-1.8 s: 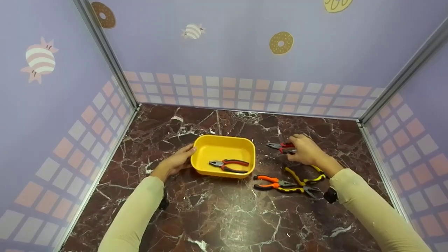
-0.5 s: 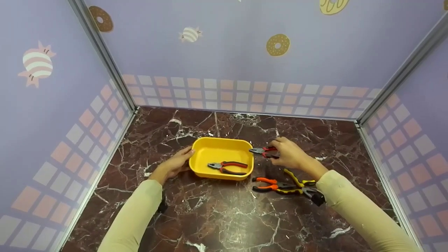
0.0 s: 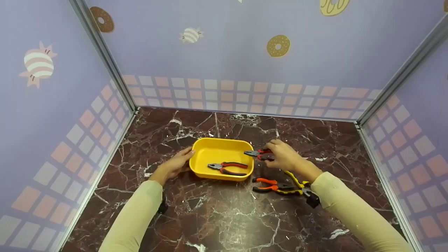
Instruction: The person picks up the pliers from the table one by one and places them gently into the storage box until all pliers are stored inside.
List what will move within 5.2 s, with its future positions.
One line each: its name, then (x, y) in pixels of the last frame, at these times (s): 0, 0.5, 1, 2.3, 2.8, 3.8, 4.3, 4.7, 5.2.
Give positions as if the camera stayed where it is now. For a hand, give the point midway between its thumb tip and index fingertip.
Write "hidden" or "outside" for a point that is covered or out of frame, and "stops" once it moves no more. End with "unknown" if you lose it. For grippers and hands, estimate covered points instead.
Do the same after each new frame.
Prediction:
red and black pliers: (260, 154) (254, 157) (250, 158) (237, 157) (233, 159) (226, 157) stops
right hand: (262, 153) (256, 155) (252, 156) (239, 156) (235, 157) (228, 156) stops

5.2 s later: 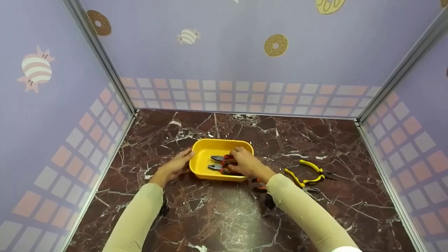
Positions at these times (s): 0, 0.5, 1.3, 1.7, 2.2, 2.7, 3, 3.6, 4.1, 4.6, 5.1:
right hand: (226, 158) (227, 157) (227, 157) (227, 157) (226, 157) (226, 154) (225, 154) (231, 153) (243, 155) (253, 155) (261, 152)

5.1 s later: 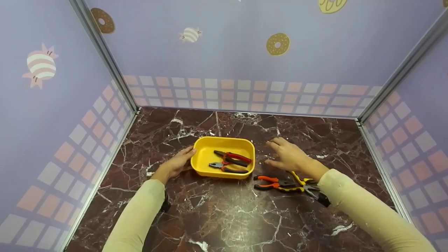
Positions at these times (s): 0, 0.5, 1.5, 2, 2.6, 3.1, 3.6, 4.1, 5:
yellow-handled needle-nose pliers: (309, 181) (309, 181) (309, 181) (309, 181) (314, 169) (314, 168) (313, 169) (310, 168) (309, 167)
right hand: (262, 150) (274, 149) (294, 153) (301, 157) (305, 164) (306, 167) stops

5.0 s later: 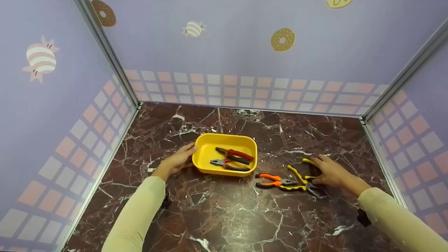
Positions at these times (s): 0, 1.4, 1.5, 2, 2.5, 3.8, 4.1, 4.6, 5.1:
yellow-handled needle-nose pliers: (315, 169) (315, 169) (313, 168) (309, 165) (305, 163) (294, 157) (291, 155) (282, 154) (273, 153)
right hand: (308, 167) (307, 166) (306, 165) (301, 163) (297, 161) (284, 156) (280, 154) (271, 152) (263, 151)

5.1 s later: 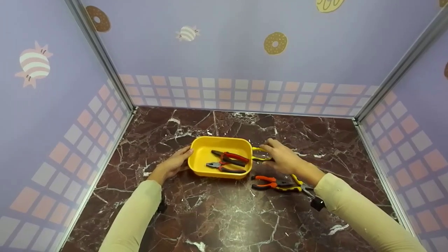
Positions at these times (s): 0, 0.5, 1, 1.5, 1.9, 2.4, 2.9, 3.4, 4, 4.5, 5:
yellow-handled needle-nose pliers: (267, 154) (259, 154) (251, 156) (244, 157) (238, 158) (234, 160) (228, 160) (223, 162) (221, 163) stops
right hand: (258, 153) (249, 153) (242, 155) (236, 156) (231, 156) (226, 158) (221, 158) (215, 159) (214, 162) stops

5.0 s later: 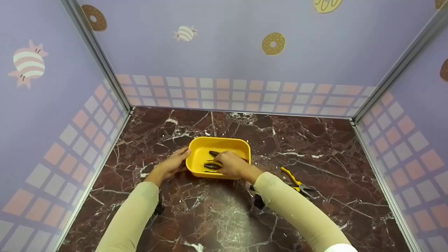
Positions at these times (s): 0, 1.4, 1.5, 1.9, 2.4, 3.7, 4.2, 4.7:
right hand: (213, 165) (215, 163) (215, 163) (218, 162) (227, 160) (247, 157) (256, 158) (261, 161)

